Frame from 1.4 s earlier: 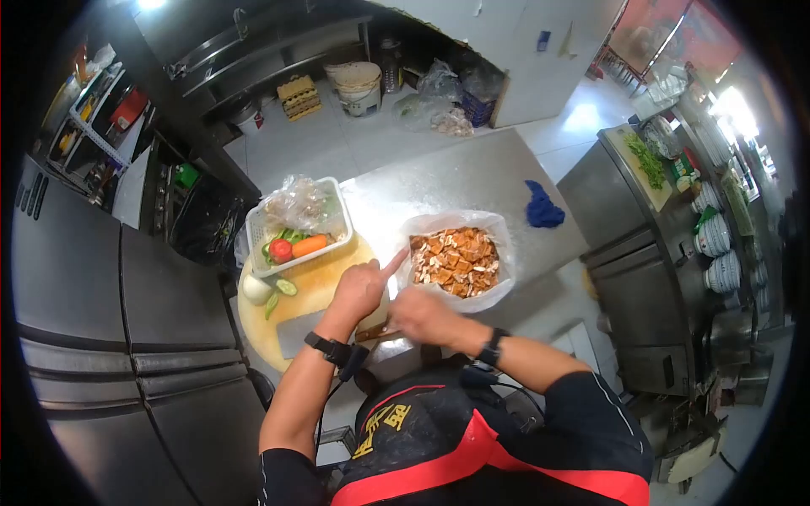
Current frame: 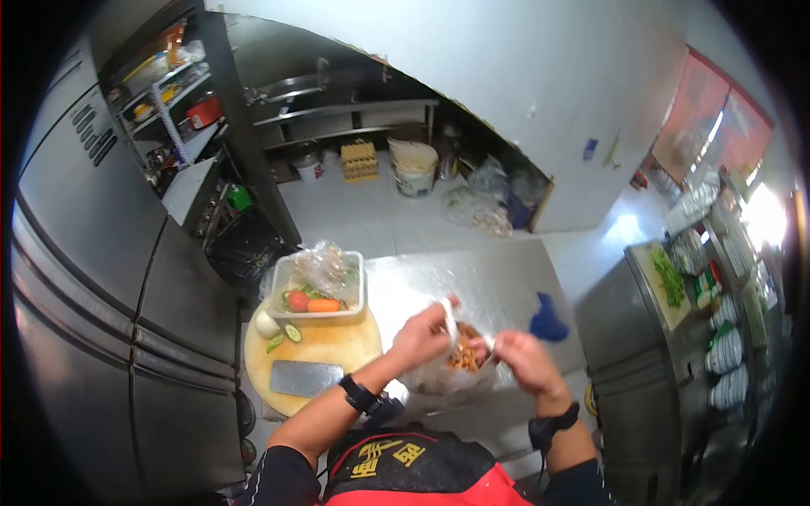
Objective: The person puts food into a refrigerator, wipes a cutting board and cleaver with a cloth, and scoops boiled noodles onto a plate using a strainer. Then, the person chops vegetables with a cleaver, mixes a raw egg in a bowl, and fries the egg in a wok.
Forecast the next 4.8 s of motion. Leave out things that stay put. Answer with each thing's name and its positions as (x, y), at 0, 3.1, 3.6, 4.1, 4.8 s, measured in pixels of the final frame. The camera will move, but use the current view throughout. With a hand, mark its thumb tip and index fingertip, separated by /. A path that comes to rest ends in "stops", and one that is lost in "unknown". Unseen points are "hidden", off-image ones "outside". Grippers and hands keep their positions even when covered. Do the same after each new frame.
white plastic bag of chopped meat: (456, 354) (83, 428) hidden hidden hidden
steel refrigerator door: (78, 417) hidden hidden hidden outside
right hand: (494, 340)/(489, 349) (61, 379)/(61, 380) unknown

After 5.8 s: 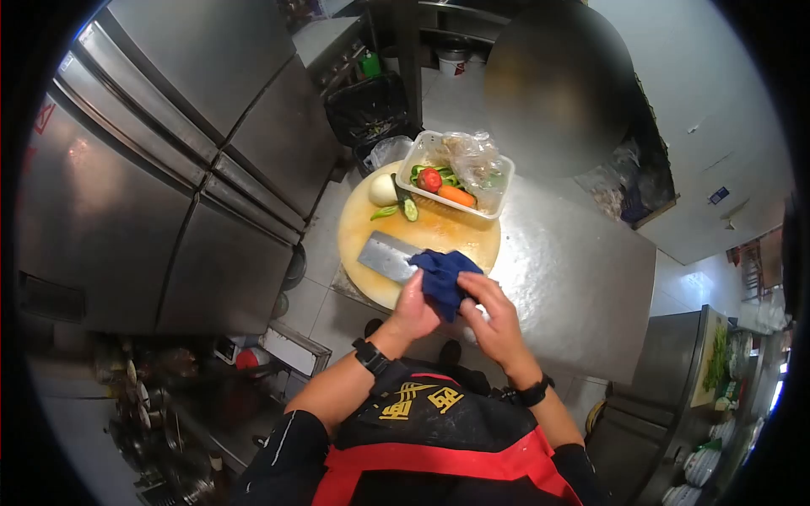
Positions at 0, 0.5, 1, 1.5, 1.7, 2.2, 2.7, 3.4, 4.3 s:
blue cloth: (444, 277) (255, 236) (209, 224) (243, 229) (227, 236) (259, 237) (360, 230) (398, 242) (438, 258)
cleaver with wooden handle: (394, 258) (403, 263) (377, 225) (338, 269) (333, 226) (410, 301) (485, 317) (488, 297) (493, 297)
left hand: (425, 260)/(454, 257) (256, 239)/(275, 222) (233, 213)/(250, 198) (250, 231)/(267, 218) (249, 221)/(267, 206) (310, 221)/(312, 203) (378, 242)/(368, 217) (396, 262)/(399, 236) (427, 283)/(440, 266)
right hand: (463, 304)/(465, 278) (420, 287)/(419, 257) (365, 299)/(369, 260) (356, 330)/(340, 293) (330, 289)/(331, 285) (414, 341)/(421, 353) (473, 348)/(474, 356) (476, 330)/(478, 340) (490, 330)/(494, 341)

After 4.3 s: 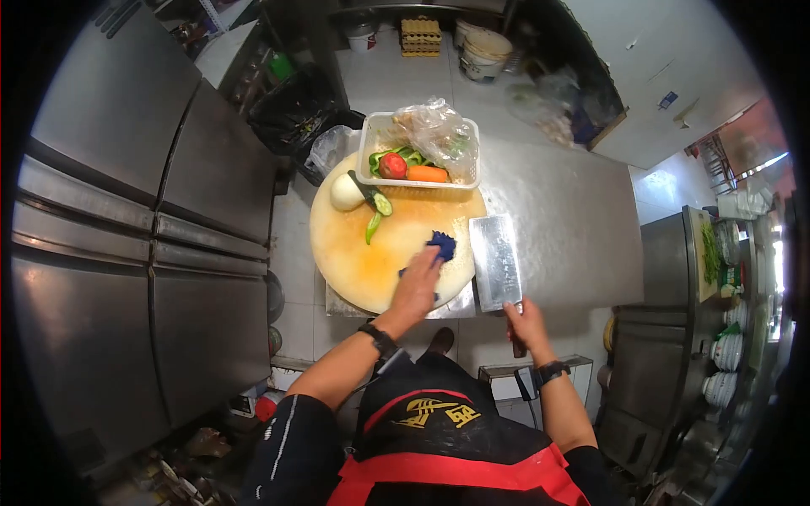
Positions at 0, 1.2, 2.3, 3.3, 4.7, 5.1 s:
blue cloth: (437, 250) (360, 295) (547, 198) (534, 209) stops
cleaver with wooden handle: (496, 266) (407, 293) (502, 294) hidden hidden hidden
white plate: hidden hidden (577, 308) (553, 299) (609, 252) (609, 252)
left hand: (429, 277)/(437, 255) (367, 273)/(397, 246) (565, 274)/(577, 248) (562, 280)/(577, 245) (671, 390)/(670, 395) (639, 487)/(631, 493)
right hand: (507, 301)/(513, 310) (449, 328)/(448, 329) (535, 342)/(535, 339) (544, 293)/(541, 294) (652, 404)/(644, 406) outside

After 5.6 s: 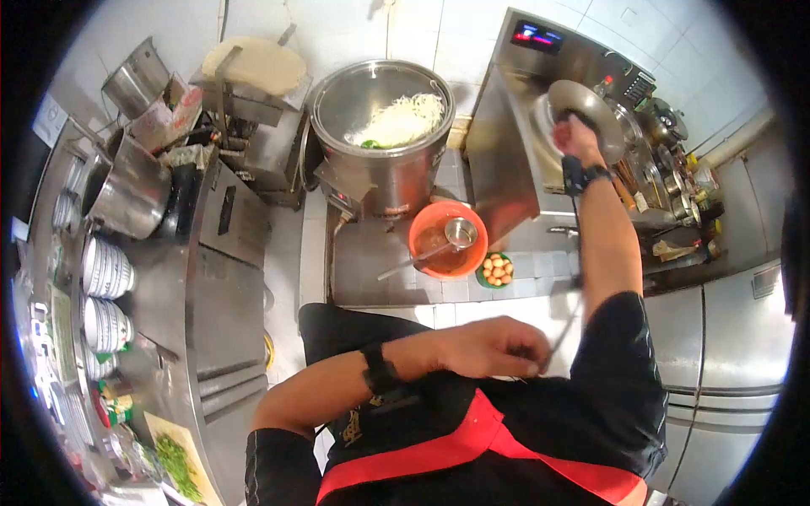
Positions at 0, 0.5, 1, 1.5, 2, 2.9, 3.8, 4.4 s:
long steel ladle: (459, 233) (459, 233) (459, 233) (461, 231) (453, 224) (463, 83) (361, 55) (350, 53)
mesh strainer with wooden handle: (438, 250) (438, 250) (438, 250) (441, 246) (448, 252) (484, 132) (374, 130) (363, 122)
boiled noodles with greens: (402, 121) (402, 121) (402, 121) (402, 121) (402, 121) (402, 121) (361, 123) (358, 109)
left hand: (534, 374)/(536, 372) (487, 298)/(488, 300) (419, 192)/(426, 198) (404, 266)/(403, 273) (383, 241)/(381, 234) (307, 162)/(314, 160) (268, 149)/(271, 147) (269, 144)/(272, 142)
right hand: (569, 110)/(556, 121) (570, 176)/(559, 183) (429, 232)/(434, 241) (432, 254)/(423, 254) (422, 259)/(422, 259) (423, 189)/(429, 195) (361, 122)/(362, 125) (342, 124)/(344, 127)

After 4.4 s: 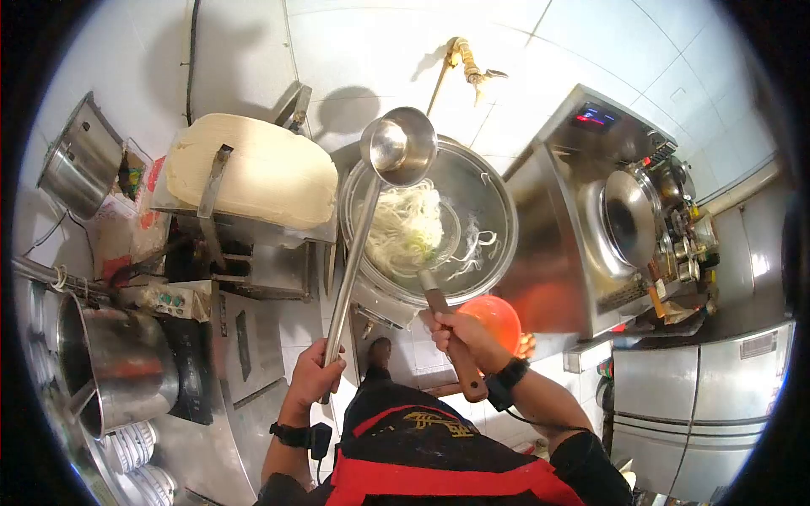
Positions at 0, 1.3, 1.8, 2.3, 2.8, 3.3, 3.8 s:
long steel ladle: (399, 147) (423, 200) (412, 206) (394, 166) (402, 161) (403, 166) (405, 194)
mesh strainer with wooden handle: (408, 237) (469, 195) (497, 193) (440, 224) (450, 206) (449, 222) (490, 200)
boiled noodles with greens: (405, 224) (460, 191) (413, 204) (394, 165) (398, 162) (398, 168) (473, 193)
left hand: (344, 360)/(342, 350) (381, 340)/(378, 338) (375, 355)/(377, 349) (362, 335)/(362, 329) (362, 334)/(363, 326) (360, 330)/(361, 325) (368, 347)/(366, 342)
right hand: (437, 314)/(439, 318) (527, 315)/(529, 309) (523, 306)/(524, 298) (481, 298)/(478, 304) (458, 270)/(456, 276) (465, 296)/(462, 302) (514, 334)/(514, 329)

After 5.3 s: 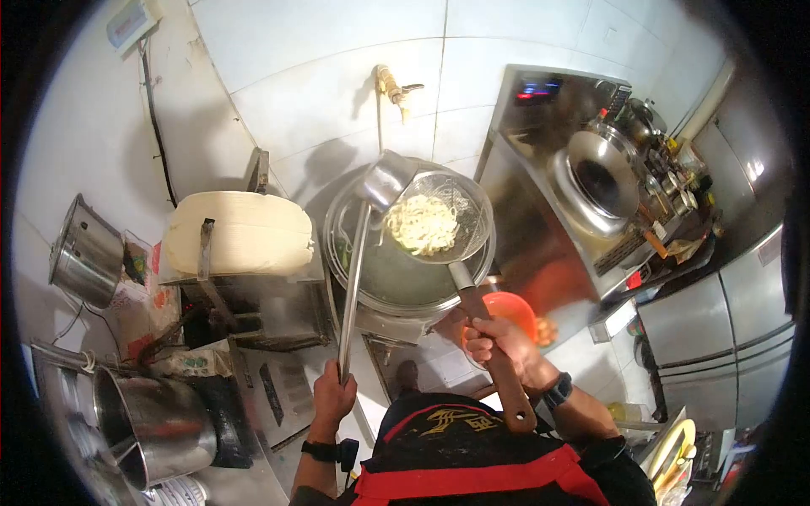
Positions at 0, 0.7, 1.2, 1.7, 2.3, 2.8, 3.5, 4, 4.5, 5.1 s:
long steel ladle: (387, 181) (355, 194) (356, 192) (387, 178) (544, 250) (532, 291) (522, 296) (517, 296) (521, 293) (507, 301)
mesh strainer with wooden handle: (440, 218) (449, 176) (451, 167) (466, 190) (553, 305) (514, 339) (508, 334) stops
boiled noodles with greens: (423, 224) (430, 183) (433, 175) (450, 196) (542, 303) (509, 338) (504, 332) stops
left hand: (351, 374)/(340, 365) (370, 338)/(361, 337) (371, 329)/(363, 327) (371, 339)/(374, 334) (429, 413)/(433, 401) (457, 408)/(452, 402) (458, 404)/(454, 398) (461, 405)/(455, 401) (465, 406)/(462, 400) (457, 414)/(454, 408)
right hand: (476, 317)/(472, 322) (541, 304)/(532, 306) (548, 306)/(528, 302) (528, 313)/(517, 310) (542, 400)/(536, 397) (489, 370)/(488, 372) (487, 369)/(487, 370) (497, 380)/(498, 384) (489, 372)/(489, 376) (495, 383)/(495, 386)

